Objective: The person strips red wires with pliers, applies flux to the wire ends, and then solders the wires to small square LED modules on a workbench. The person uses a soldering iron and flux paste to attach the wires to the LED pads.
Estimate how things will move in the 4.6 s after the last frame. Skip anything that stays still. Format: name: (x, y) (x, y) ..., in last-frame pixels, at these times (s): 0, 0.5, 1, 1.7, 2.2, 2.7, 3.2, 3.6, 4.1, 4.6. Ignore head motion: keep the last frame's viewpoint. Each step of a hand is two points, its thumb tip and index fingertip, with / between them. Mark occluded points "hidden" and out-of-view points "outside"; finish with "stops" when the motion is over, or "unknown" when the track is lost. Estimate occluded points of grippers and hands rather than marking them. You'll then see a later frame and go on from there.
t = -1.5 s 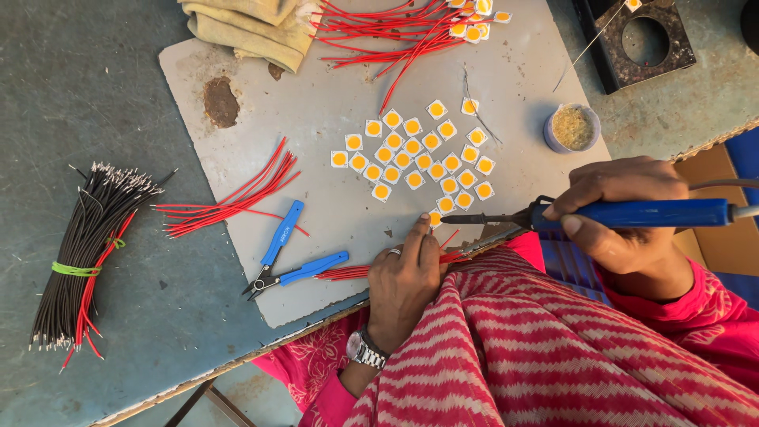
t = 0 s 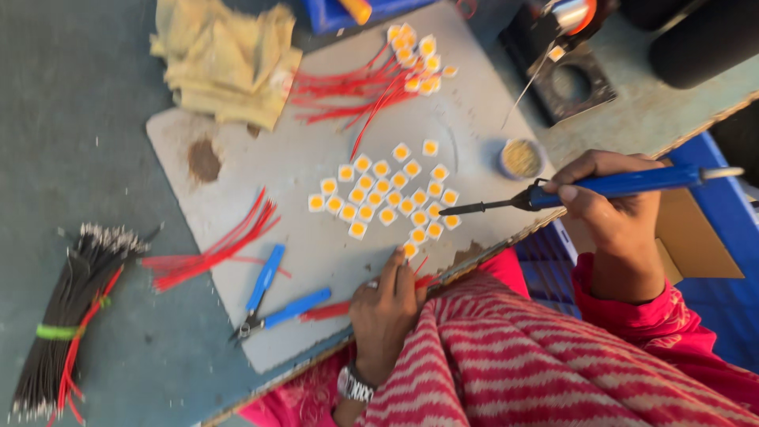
blue soldering iron: (593, 187) (541, 225) (549, 228) (541, 232) (550, 230) (559, 218) (455, 230) (447, 235) (432, 245) (433, 250)
small bunch of red wires: (342, 308) (346, 307) (346, 307) (345, 308) (347, 306) (341, 307) (290, 331) (322, 308) (324, 308) (327, 303)
square yellow LED module: (409, 250) (411, 249) (410, 249) (412, 249) (412, 249) (408, 249) (325, 225) (332, 213) stops
square yellow LED module: hidden hidden hidden hidden hidden hidden (423, 234) (424, 251) (416, 256) (416, 260)
left hand: (413, 281)/(401, 273) (414, 277)/(404, 273) (416, 276)/(405, 274) (414, 276)/(405, 272) (417, 275)/(407, 272) (413, 283)/(401, 271) (345, 271)/(336, 258) (389, 280)/(384, 260) (403, 293)/(399, 283) (406, 286)/(400, 291)
right hand: (567, 194)/(556, 189) (514, 233)/(507, 229) (519, 237)/(513, 233) (511, 242)/(507, 238) (523, 239)/(516, 232) (551, 217)/(543, 211) (448, 245)/(444, 235) (425, 262)/(434, 236) (423, 265)/(424, 248) (424, 267)/(424, 249)

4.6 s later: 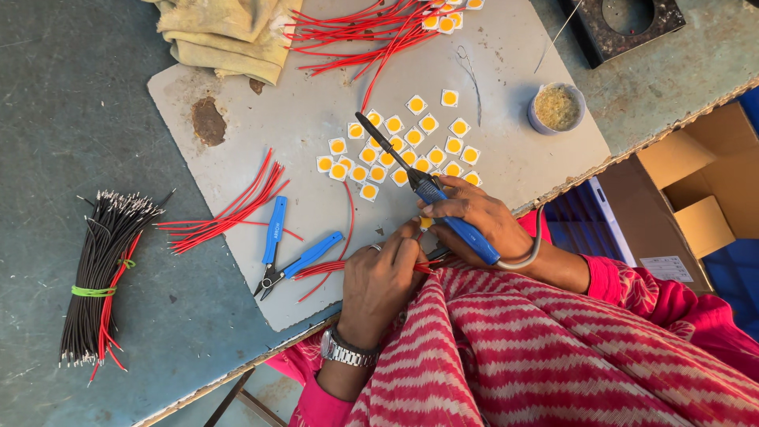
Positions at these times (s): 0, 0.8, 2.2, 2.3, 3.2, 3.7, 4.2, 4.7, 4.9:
blue soldering iron: (445, 211) (571, 207) (578, 204) (576, 206) (572, 213) (563, 214) (579, 207) (552, 166) (513, 179)
small bunch of red wires: (334, 266) (339, 265) (342, 267) (342, 267) (343, 267) (344, 268) (345, 268) (344, 269) (316, 281)
square yellow LED module: (426, 222) (426, 220) (427, 220) (428, 220) (427, 220) (427, 219) (427, 222) (427, 220) (390, 214)
left hand: (416, 249)/(409, 254) (419, 250)/(415, 255) (424, 245)/(412, 254) (425, 246)/(412, 254) (425, 244)/(412, 253) (426, 244)/(412, 252) (426, 245)/(413, 254) (422, 248)/(414, 247) (383, 241)/(377, 240)
right hand: (435, 229)/(434, 211) (537, 207)/(541, 205) (545, 204)/(546, 200) (543, 207)/(544, 203) (538, 213)/(540, 211) (526, 216)/(530, 212) (544, 206)/(544, 200) (540, 184)/(531, 158) (494, 188)/(491, 174)

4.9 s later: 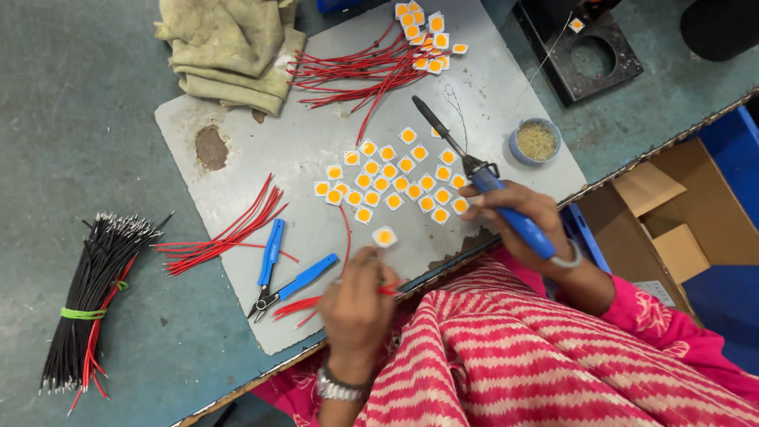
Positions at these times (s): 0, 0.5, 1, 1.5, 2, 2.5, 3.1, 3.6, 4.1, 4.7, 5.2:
blue soldering iron: (500, 204) (462, 219) (449, 229) (450, 235) (559, 208) (561, 233) (565, 242) (555, 244) (562, 239) (571, 231) (519, 191)
small bunch of red wires: (311, 304) (267, 320) (330, 293) (332, 288) (333, 288) (334, 288) (337, 287) (339, 288) (339, 288) (337, 288) (333, 284)
square yellow LED module: (384, 237) (328, 211) stops
square yellow LED module: hidden (430, 233) (422, 242) stops
left hand: (377, 264)/(372, 262) (321, 261)/(314, 245) (410, 276)/(405, 264) (419, 275)/(410, 273) (418, 275)/(410, 279) (415, 274)/(410, 268) (413, 273)/(411, 265) (414, 272)/(411, 268) (413, 273)/(412, 266) stops
right hand: (483, 212)/(480, 199) (447, 234)/(442, 218) (431, 251)/(431, 227) (434, 254)/(431, 232) (553, 218)/(540, 193) (536, 238)/(530, 235) (529, 244)/(526, 242) (521, 245)/(521, 245) (528, 242)/(523, 240) (543, 234)/(536, 232) (510, 201)/(495, 179)

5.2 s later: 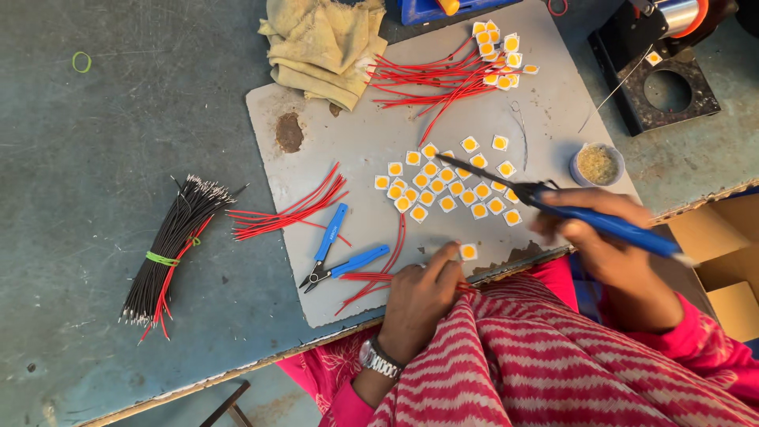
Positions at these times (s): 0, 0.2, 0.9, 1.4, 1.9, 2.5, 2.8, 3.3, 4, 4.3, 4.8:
blue soldering iron: (572, 215) (499, 207) (489, 237) (482, 238) (479, 246) (601, 233) (593, 249) (584, 256) (579, 265) (579, 275) (595, 248)
small bunch of red wires: (376, 276) (337, 296) (345, 300) (358, 289) (359, 282) (358, 283) (356, 284) (359, 284) (364, 287) stops
square yellow LED module: (468, 251) (414, 232) (442, 234) stops
square yellow LED module: hidden hidden (451, 242) (458, 240) (456, 247) (455, 249) (456, 249) (456, 249) (460, 249) (463, 248) (466, 249)
left hand: (448, 279)/(448, 269) (411, 264)/(403, 254) (408, 263)/(404, 249) (439, 279)/(435, 269) (449, 283)/(440, 270) (444, 284)/(440, 266) (445, 283)/(442, 261) (447, 287)/(442, 268) (450, 286)/(442, 273) (450, 291)/(442, 267) (445, 285)/(441, 268)
right hand: (561, 222)/(549, 200) (489, 221)/(478, 202) (468, 249)/(469, 231) (462, 254)/(464, 232) (463, 265)/(464, 244) (565, 233)/(564, 219) (560, 248)/(560, 244) (543, 254)/(548, 251) (540, 263)/(542, 258) (543, 271)/(543, 267) (557, 242)/(556, 236)

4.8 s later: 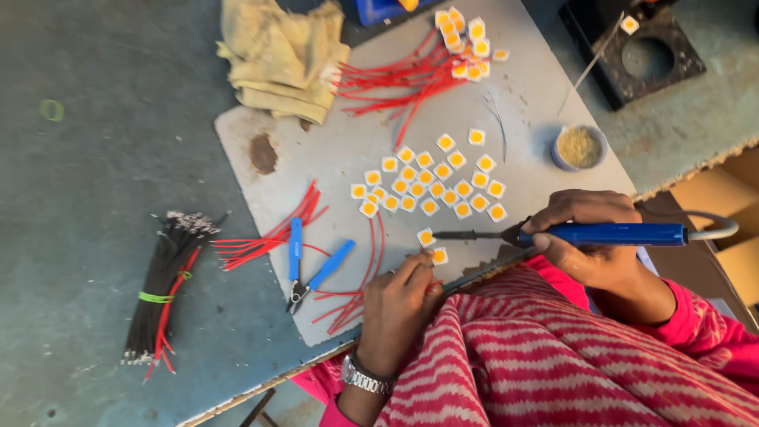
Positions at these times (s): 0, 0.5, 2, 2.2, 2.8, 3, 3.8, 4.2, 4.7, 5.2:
blue soldering iron: (575, 235) (437, 190) (434, 259) (432, 255) (407, 242) (407, 247) (534, 236) (541, 240) (529, 252) (531, 251)
small bunch of red wires: (353, 299) (305, 331) (324, 310) (323, 305) (296, 299) (297, 302) (312, 307) (320, 300) (328, 297) (330, 296)
square yellow LED module: (426, 237) (354, 236) (294, 249) stops
square yellow LED module: (439, 255) (356, 258) (315, 254) stops
square yellow LED module: hidden (428, 207) (408, 264) (407, 260) (384, 253) (386, 256) (400, 262) (407, 255) (411, 250) (413, 250)
left hand: (435, 284)/(429, 268) (367, 273)/(359, 267) (406, 289)/(397, 285) (406, 283)/(396, 276) (380, 271)/(374, 262) (381, 276)/(375, 265) (394, 281)/(387, 275) (401, 277)/(395, 269) (408, 274)/(401, 266) (412, 273)/(403, 266)
right hand: (537, 233)/(536, 227) (449, 215)/(421, 191) (416, 268)/(410, 255) (416, 265)/(410, 251) (393, 253)/(387, 240) (395, 259)/(387, 246) (523, 243)/(512, 216) (510, 241)/(511, 236) (496, 250)/(495, 244) (496, 250)/(494, 243)

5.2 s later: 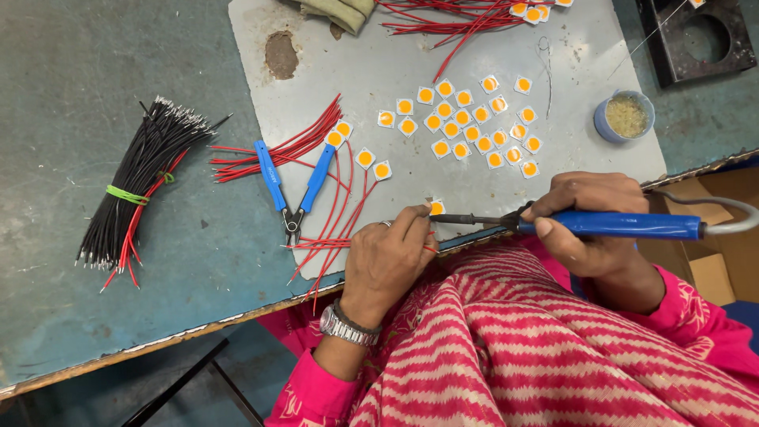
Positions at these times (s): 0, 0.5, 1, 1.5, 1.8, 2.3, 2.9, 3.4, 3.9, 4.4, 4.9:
blue soldering iron: (581, 223) (602, 215) (585, 219) (600, 218) (596, 219) (557, 192) (514, 137) (489, 105) (420, 103) (472, 184) (464, 188)
small bunch of red wires: (336, 243) (338, 243) (339, 241) (336, 242) (337, 240) (316, 240) (297, 228) (376, 193) (389, 170) (398, 194) (407, 222)
square yellow LED module: (436, 208) (436, 208) (438, 206) (436, 207) (438, 207) (432, 211) (430, 196) (365, 160) stops
square yellow LED module: hidden hidden hidden hidden hidden hidden hidden (397, 118) (402, 110) (442, 191) (435, 203)
left hand: (429, 233)/(421, 224) (434, 235)/(423, 225) (430, 230)/(425, 222) (432, 234)/(423, 226) (433, 232)/(425, 224) (410, 226)/(407, 223) (391, 216)/(386, 216) (382, 200)/(370, 186) (384, 184)/(376, 166) (394, 201)/(390, 181) (405, 229)/(401, 218)
right hand: (541, 217)/(538, 211) (560, 210)/(555, 201) (547, 212)/(546, 208) (558, 211)/(556, 206) (555, 212)/(552, 206) (538, 197)/(534, 172) (489, 140)/(493, 120) (477, 142)/(469, 96) (432, 131)/(403, 100) (451, 200)/(454, 175) (442, 205)/(445, 179)

